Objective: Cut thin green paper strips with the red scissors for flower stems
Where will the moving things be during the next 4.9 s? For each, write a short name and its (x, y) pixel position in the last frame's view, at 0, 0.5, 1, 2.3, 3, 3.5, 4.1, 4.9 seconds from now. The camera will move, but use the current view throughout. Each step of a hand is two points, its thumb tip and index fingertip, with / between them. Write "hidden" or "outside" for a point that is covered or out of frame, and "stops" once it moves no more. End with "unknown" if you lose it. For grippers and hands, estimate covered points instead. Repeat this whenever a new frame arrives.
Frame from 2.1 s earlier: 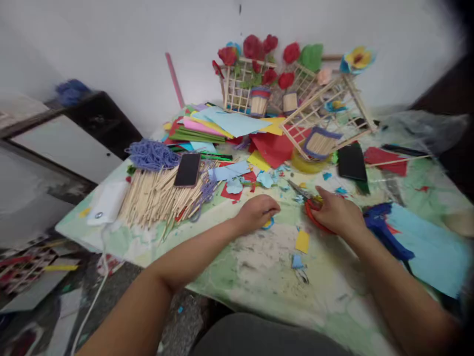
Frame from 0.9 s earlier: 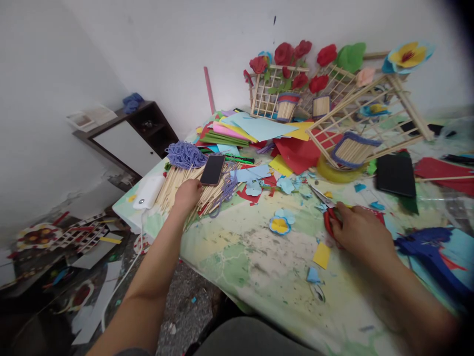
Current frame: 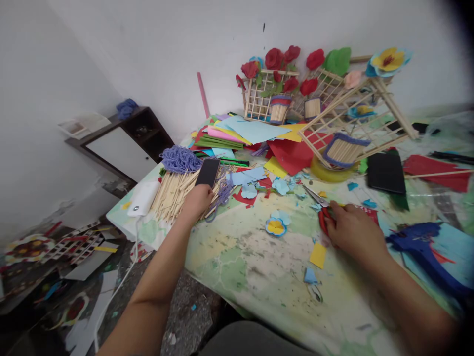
red and yellow handled scissors: (323, 206) (323, 205) (322, 206) (321, 206) (328, 205) (330, 204) (343, 206) (343, 206)
thin green paper strip: hidden hidden hidden hidden hidden hidden (295, 206) (305, 198)
left hand: (213, 194)/(211, 197) (203, 192)/(205, 193) unknown
right hand: (326, 214)/(331, 206) (327, 214)/(331, 206) (327, 215)/(330, 207) (325, 215)/(330, 207) (335, 213)/(336, 203) (336, 213)/(336, 200) (307, 206)/(305, 200) (308, 219)/(306, 228)

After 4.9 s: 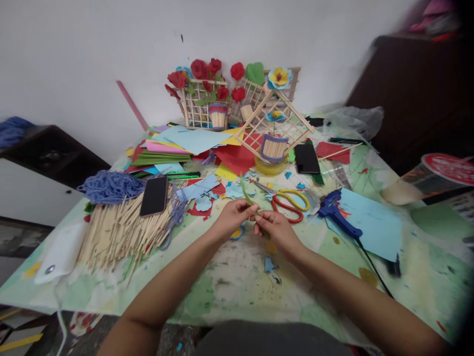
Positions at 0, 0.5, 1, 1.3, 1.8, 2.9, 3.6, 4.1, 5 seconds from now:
red and yellow handled scissors: (278, 198) (274, 197) (274, 202) (273, 202) (287, 182) (310, 170) (272, 191) (271, 205) (267, 209)
thin green paper strip: (247, 198) (228, 199) (226, 197) (221, 195) (213, 181) (260, 190) (253, 187) (235, 173) (235, 172)
left hand: (258, 206)/(256, 213) (231, 195)/(232, 193) (232, 200)/(229, 192) (227, 197)/(222, 189) (220, 184)/(215, 180) (262, 192)/(260, 195) (258, 193)/(255, 194) (241, 179)/(239, 177) (239, 175)/(232, 165)
right hand: (252, 217)/(254, 225) (286, 205)/(282, 201) (294, 200)/(293, 186) (283, 213)/(285, 205) (284, 197)/(282, 178) (308, 176)/(298, 162) (262, 202)/(264, 184) (257, 214)/(260, 203) (255, 216)/(257, 208)

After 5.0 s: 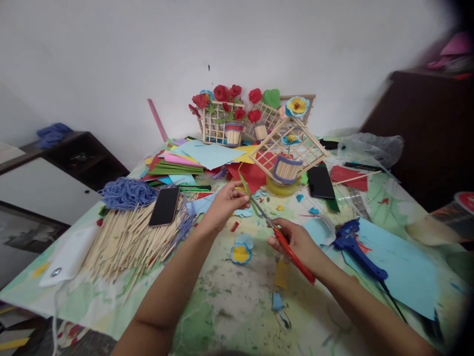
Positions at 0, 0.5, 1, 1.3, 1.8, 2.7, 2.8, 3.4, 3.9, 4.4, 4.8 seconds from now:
red and yellow handled scissors: (279, 235) (280, 235) (280, 233) (282, 232) (287, 230) (284, 236) (285, 236) (282, 236) stops
left hand: (252, 197)/(245, 185) (260, 202)/(255, 192) (259, 201)/(251, 189) (254, 196)/(249, 185) (254, 194)/(248, 185) (251, 196)/(246, 184) (251, 195)/(246, 183) (257, 201)/(251, 187) (262, 205)/(256, 190) (263, 203)/(257, 189) (260, 198)/(255, 191)
right hand: (266, 241)/(268, 233) (267, 239)/(269, 231) (269, 236)/(266, 232) (273, 233)/(269, 232) (283, 228)/(269, 225) (270, 243)/(272, 241) (270, 243)/(273, 242) (272, 239)/(275, 229) (274, 237)/(276, 225) (272, 236)/(275, 231) (272, 235)/(275, 235)

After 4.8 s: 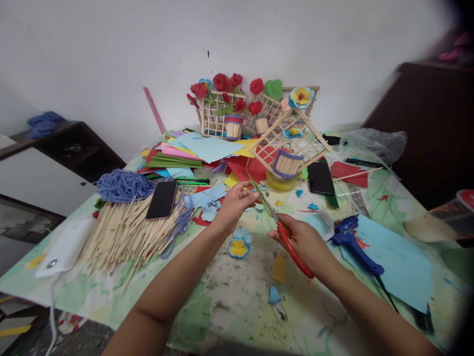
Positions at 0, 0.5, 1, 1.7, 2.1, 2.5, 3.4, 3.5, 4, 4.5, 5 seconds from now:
left hand: (260, 193)/(255, 186) (252, 186)/(251, 191) (259, 192)/(258, 196) (259, 191)/(257, 195) (251, 185)/(249, 189) (253, 185)/(248, 190) (255, 188)/(252, 194) stops

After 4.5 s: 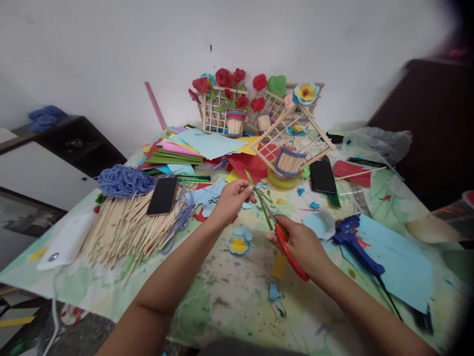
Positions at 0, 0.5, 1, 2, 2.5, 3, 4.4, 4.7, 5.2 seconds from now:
right hand: (268, 233)/(272, 228) (269, 231)/(272, 228) (271, 232)/(273, 224) stops

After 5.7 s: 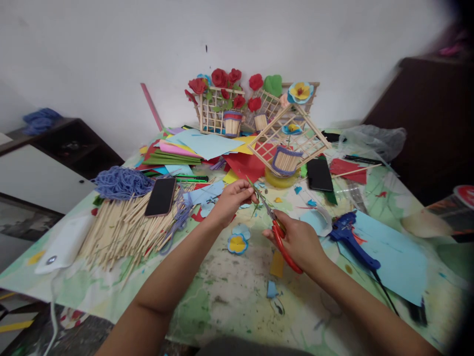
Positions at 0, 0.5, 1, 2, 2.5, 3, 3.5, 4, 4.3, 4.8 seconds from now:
red and yellow handled scissors: (276, 224) (288, 216) (319, 205) (314, 205) (320, 203) (325, 199) (313, 202) (323, 204) (340, 198) (348, 197)
thin green paper strip: (255, 192) (251, 193) (272, 206) (264, 210) (279, 224) (273, 213) (269, 204) (285, 213) (286, 205) (282, 196)
left hand: (256, 189)/(253, 193) (248, 185)/(245, 189) (270, 204)/(270, 201) (269, 208)/(264, 211) (283, 229)/(277, 228) (251, 200)/(252, 195) (271, 209)/(268, 211) (282, 218)/(277, 218) (273, 211)/(269, 213) (257, 196)/(253, 199)
right hand: (269, 228)/(270, 218) (276, 219)/(279, 213) (305, 207)/(304, 200) (297, 205)/(297, 196) (297, 208)/(304, 194) (304, 202)/(311, 190) (293, 207)/(300, 195) (299, 205)/(308, 193) (313, 198)/(325, 187) (320, 196)/(332, 185)

